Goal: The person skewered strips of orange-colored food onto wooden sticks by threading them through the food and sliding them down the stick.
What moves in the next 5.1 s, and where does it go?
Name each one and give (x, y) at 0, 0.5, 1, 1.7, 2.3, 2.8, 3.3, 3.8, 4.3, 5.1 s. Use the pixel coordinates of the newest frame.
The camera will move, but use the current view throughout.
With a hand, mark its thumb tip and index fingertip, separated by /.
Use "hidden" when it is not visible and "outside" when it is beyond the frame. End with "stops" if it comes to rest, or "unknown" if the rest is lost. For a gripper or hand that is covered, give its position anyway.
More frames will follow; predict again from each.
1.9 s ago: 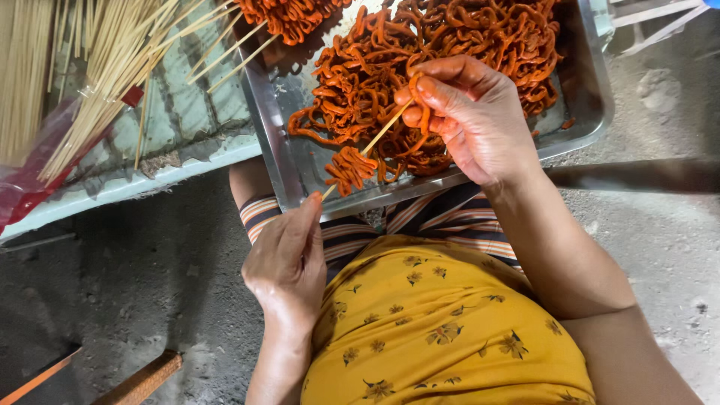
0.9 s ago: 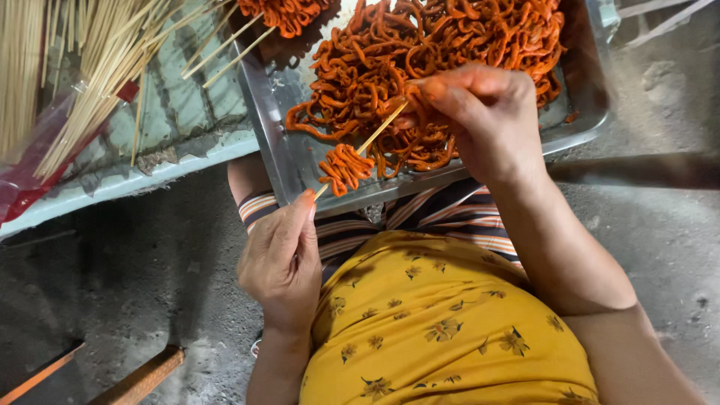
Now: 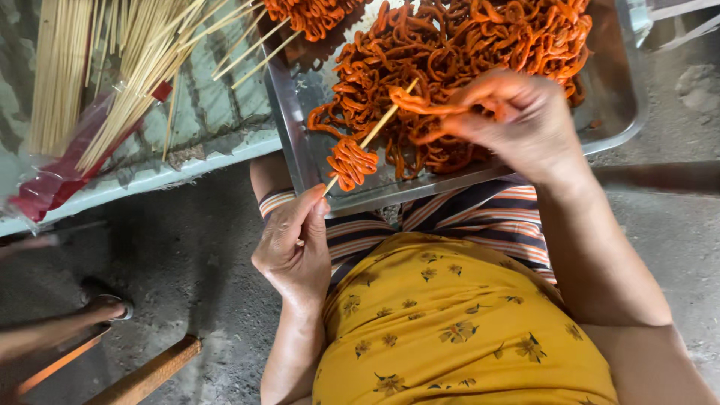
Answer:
wooden skewer with orange food: (369, 137) (385, 144) (385, 146) (378, 141) (374, 145) (379, 144) (379, 144) (380, 146) (369, 137) (360, 141)
orange food strip: (425, 107) (434, 102) (439, 105) (432, 107) (423, 105) (433, 104) (427, 100) (425, 111) (401, 108) (394, 111)
left hand: (322, 200)/(314, 191) (336, 199)/(331, 189) (331, 202)/(326, 189) (324, 199)/(316, 189) (322, 205)/(316, 192) (324, 201)/(320, 189) (324, 206)/(321, 191) (323, 203)/(322, 190) (318, 204)/(310, 196) (309, 207)/(301, 199)
right hand: (450, 123)/(454, 104) (464, 91)/(463, 74) (466, 92)/(463, 82) (464, 85)/(455, 74) (451, 95)/(446, 74) (460, 84)/(446, 74) (444, 97)/(450, 80) (450, 98)/(438, 89) (409, 153)/(399, 96) (456, 78)/(453, 73)

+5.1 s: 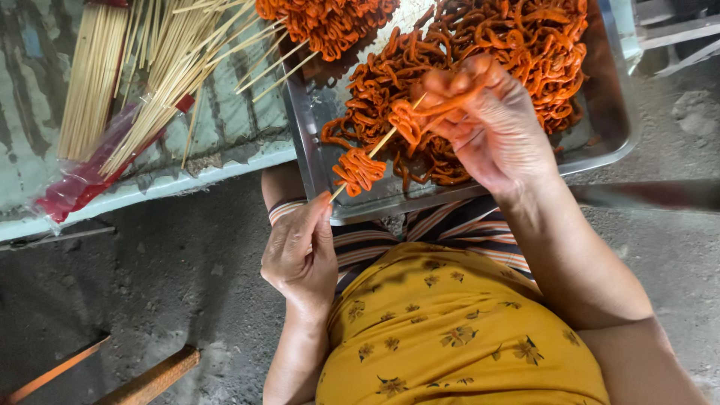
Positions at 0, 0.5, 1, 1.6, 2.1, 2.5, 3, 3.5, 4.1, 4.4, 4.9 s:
wooden skewer with orange food: (378, 146) (363, 141) (388, 150) (388, 152) (385, 149) (386, 151) (389, 151) (388, 150) (387, 152) (393, 149) (395, 152)
orange food strip: (412, 118) (391, 110) (421, 122) (423, 123) (420, 117) (422, 119) (427, 120) (426, 118) (420, 124) stops
left hand: (328, 206)/(321, 198) (318, 201)/(311, 192) (338, 205)/(332, 196) (332, 213)/(331, 199) (335, 209)/(327, 201) (335, 207)/(328, 199) (335, 206)/(328, 196) (334, 205)/(329, 197) (336, 209)/(332, 197) (343, 208)/(339, 198) (342, 212)/(337, 204)
right hand: (470, 90)/(467, 85) (469, 112)/(463, 97) (459, 94)/(449, 88) (459, 106)/(453, 92) (469, 91)/(450, 86) (463, 96)/(445, 89) (460, 100)/(446, 90) (462, 97)/(453, 84) (448, 109)/(441, 92) (448, 118)/(439, 93) (462, 90)/(454, 76)

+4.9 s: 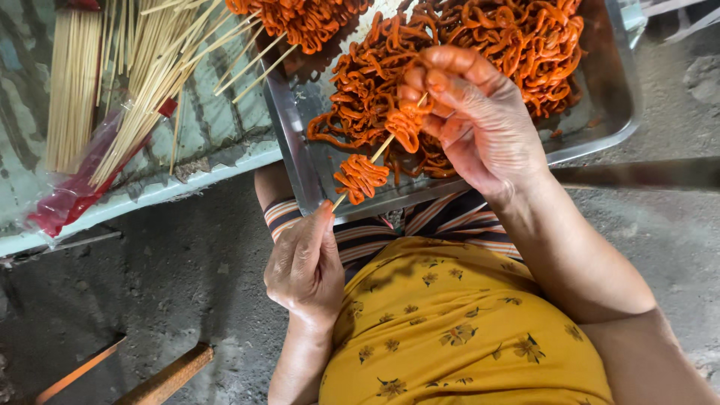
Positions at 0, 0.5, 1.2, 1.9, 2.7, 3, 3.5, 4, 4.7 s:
wooden skewer with orange food: (380, 150) (374, 148) (365, 150) (371, 158) (369, 154) (369, 153) (360, 148) (343, 141) (325, 133)
orange food strip: (406, 124) (403, 116) (391, 117) (404, 128) (403, 119) (399, 119) (388, 113) (373, 102) (383, 71)
left hand: (329, 214)/(322, 207) (326, 209)/(320, 202) (322, 213)/(313, 201) (315, 220)/(309, 211) (318, 215)/(314, 207) (319, 219)/(314, 206) (321, 208)/(309, 200) (308, 206)/(299, 199) (278, 218)/(266, 211)
right hand: (446, 82)/(437, 66) (445, 105)/(444, 82) (423, 118)/(423, 95) (439, 98)/(433, 78) (443, 106)/(437, 83) (431, 111)/(434, 86) (416, 112)/(414, 91) (414, 128)/(406, 118) (482, 44)/(466, 1)

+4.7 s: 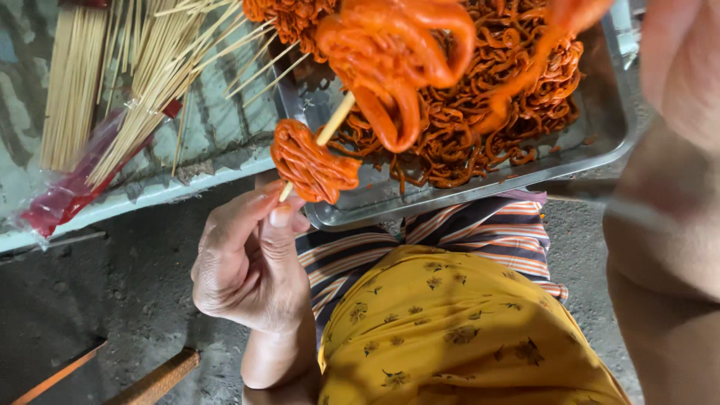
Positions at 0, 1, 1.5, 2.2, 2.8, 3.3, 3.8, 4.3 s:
wooden skewer with orange food: (333, 124) (410, 146) (417, 140) (398, 141) (406, 142) (401, 138) stops
orange food strip: (391, 62) (438, 122) (439, 121) (420, 122) (430, 120) (428, 115) (433, 113) (427, 115)
left hand: (286, 205)/(274, 199) (360, 198)/(356, 190) (362, 196)/(361, 184) (349, 195)/(346, 187) (354, 196)/(351, 185) (347, 192)/(345, 182) (353, 193)/(350, 180) (352, 196)/(346, 183)
right hand: (484, 36)/outside (462, 102)/(453, 89) (459, 104)/(452, 94) (494, 103)/(491, 89) (475, 92)/(459, 88) (476, 94)/(463, 80) (473, 89)/(470, 74) (463, 100)/(469, 81)

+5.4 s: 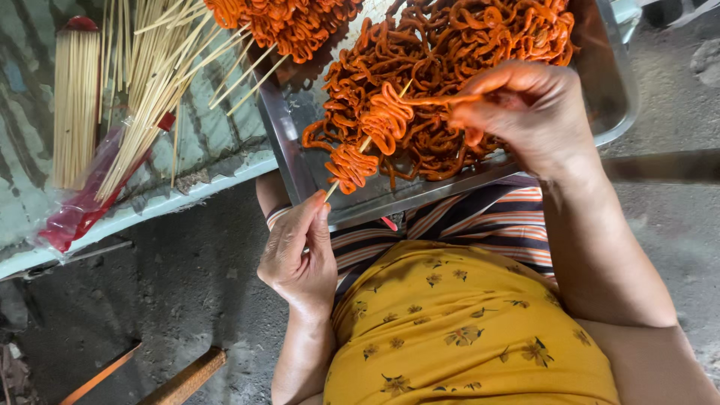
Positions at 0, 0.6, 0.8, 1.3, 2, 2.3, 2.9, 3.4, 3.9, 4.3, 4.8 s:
wooden skewer with orange food: (367, 142) (386, 145) (385, 146) (381, 148) (383, 145) (382, 146) (388, 145) (387, 149) (384, 145) (385, 138) (380, 141)
orange food strip: (388, 116) (413, 119) (412, 120) (411, 121) (415, 115) (414, 117) (417, 121) (414, 119) (408, 119) (397, 127) (394, 124)
left hand: (325, 204)/(316, 195) (335, 204)/(328, 198) (334, 204)/(328, 197) (330, 204)/(322, 193) (332, 203)/(324, 194) (330, 206)/(322, 194) (338, 202)/(332, 195) (339, 203)/(332, 193) (338, 202)/(332, 193) (336, 201)/(328, 192) (330, 205)/(321, 199)
right hand: (463, 109)/(465, 94) (457, 88)/(454, 76) (453, 92)/(454, 74) (448, 101)/(447, 84) (460, 88)/(451, 74) (456, 96)/(449, 78) (443, 101)/(433, 84) (408, 131)/(403, 108) (436, 88)/(417, 82) (417, 110)/(408, 102) (469, 94)/(469, 77)

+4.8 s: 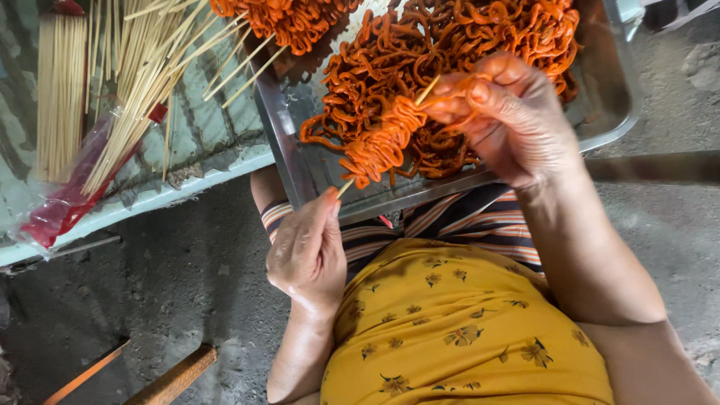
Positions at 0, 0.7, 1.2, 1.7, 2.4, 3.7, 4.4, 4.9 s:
orange food strip: (403, 119) (415, 118) (404, 113) (414, 114) (407, 115) (417, 116) stops
right hand: (480, 90)/(481, 73) (468, 86)/(459, 77) (470, 88)/(451, 65) (458, 87)/(456, 75) (438, 117)/(435, 89) (463, 91)/(458, 77) (472, 83)/(458, 78) (463, 92)/(462, 77)

